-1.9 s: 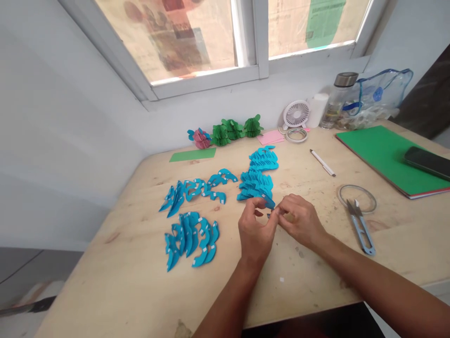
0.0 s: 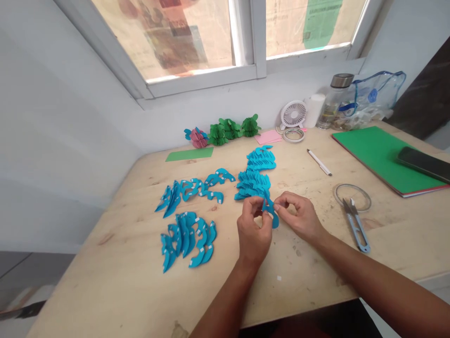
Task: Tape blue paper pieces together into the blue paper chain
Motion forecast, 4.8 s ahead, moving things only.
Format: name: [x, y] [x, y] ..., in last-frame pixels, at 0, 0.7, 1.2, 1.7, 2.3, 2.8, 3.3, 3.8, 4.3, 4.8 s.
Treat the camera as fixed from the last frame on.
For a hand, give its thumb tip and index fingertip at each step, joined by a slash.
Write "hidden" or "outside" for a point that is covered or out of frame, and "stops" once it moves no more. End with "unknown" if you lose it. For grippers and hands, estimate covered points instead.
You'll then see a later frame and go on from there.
blue paper piece with tape tabs: [271, 211] [265, 215] [266, 214] [266, 214] [267, 215] [267, 211] [268, 212] [265, 209] [262, 207] [261, 206]
left hand: [268, 211]/[264, 203] [269, 206]/[264, 206] [271, 207]/[268, 203] [271, 208]/[268, 204] [272, 208]/[268, 203] [271, 208]/[267, 201] [272, 208]/[269, 205] [276, 207]/[272, 206] [269, 206]/[271, 210] [268, 204]/[268, 209]
right hand: [276, 206]/[275, 212] [277, 202]/[273, 202] [276, 206]/[271, 199] [277, 203]/[272, 198] [276, 203]/[273, 196] [273, 202]/[281, 207] [280, 195]/[277, 196] [279, 199]/[271, 195] [278, 201]/[271, 196] [274, 204]/[272, 207]

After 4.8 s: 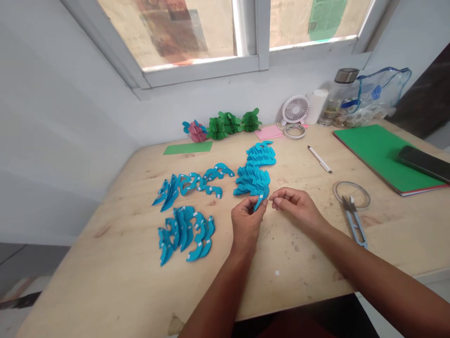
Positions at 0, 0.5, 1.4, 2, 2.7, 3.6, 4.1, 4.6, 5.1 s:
blue paper piece with tape tabs: [260, 202] [260, 202] [261, 204] [262, 206] [264, 206] [267, 211] [265, 210] [260, 202] [260, 207]

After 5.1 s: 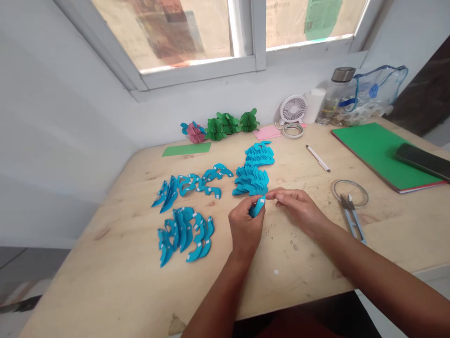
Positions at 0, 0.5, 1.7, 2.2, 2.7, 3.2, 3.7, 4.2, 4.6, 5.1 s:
blue paper piece with tape tabs: [258, 207] [263, 208] [257, 206] [255, 205] [264, 208] [266, 209] [262, 204] [261, 204] [262, 204] [267, 211]

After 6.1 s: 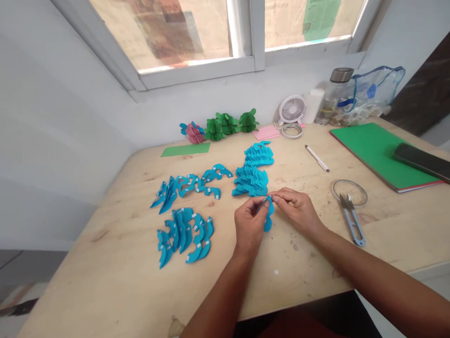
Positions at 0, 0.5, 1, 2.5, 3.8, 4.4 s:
right hand: [273, 198]/[264, 199] [273, 198]/[264, 199] [273, 196]/[273, 199] [271, 199]/[273, 203] [274, 201]/[272, 208] [271, 202]/[273, 204]

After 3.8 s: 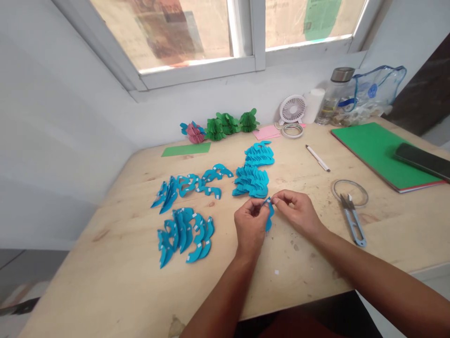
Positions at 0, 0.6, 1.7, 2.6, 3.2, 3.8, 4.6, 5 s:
blue paper piece with tape tabs: [269, 211] [271, 210] [273, 212] [278, 205] [282, 202] [276, 204] stops
left hand: [270, 204]/[271, 206] [271, 204]/[273, 205] [274, 205]/[274, 205] [282, 217]/[275, 196] [275, 216]/[283, 207] [275, 212]/[274, 205] stops
right hand: [275, 201]/[272, 208] [271, 202]/[274, 204] [272, 199]/[277, 202] [282, 189]/[286, 193] [287, 184]/[289, 190] [303, 181]/[300, 182] [357, 200]/[349, 201] [354, 197]/[349, 202]

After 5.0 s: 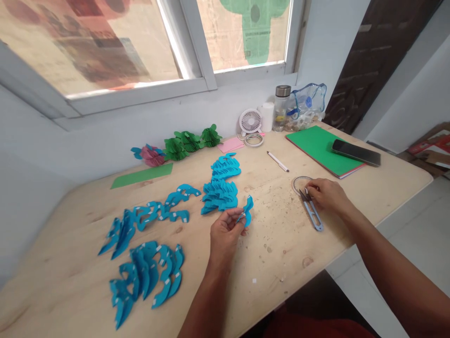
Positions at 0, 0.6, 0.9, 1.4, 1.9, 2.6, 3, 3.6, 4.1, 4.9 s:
blue paper piece with tape tabs: [247, 212] [247, 210] [241, 208] [234, 207] [230, 206] [224, 211] [224, 213] stops
left hand: [247, 219]/[244, 213] [247, 219]/[242, 210] [243, 216]/[235, 206] [239, 213]/[231, 208] [239, 214]/[240, 214] [231, 210]/[233, 210] [232, 210]/[232, 211] [229, 211]/[229, 210] [228, 211]/[228, 211] [233, 213]/[232, 214]
right hand: [311, 189]/[308, 194] [300, 190]/[300, 193] [259, 216]/[257, 216] [243, 210]/[237, 214] [246, 208]/[239, 209] [244, 213]/[236, 215] [244, 216]/[233, 213] [245, 218]/[229, 209] stops

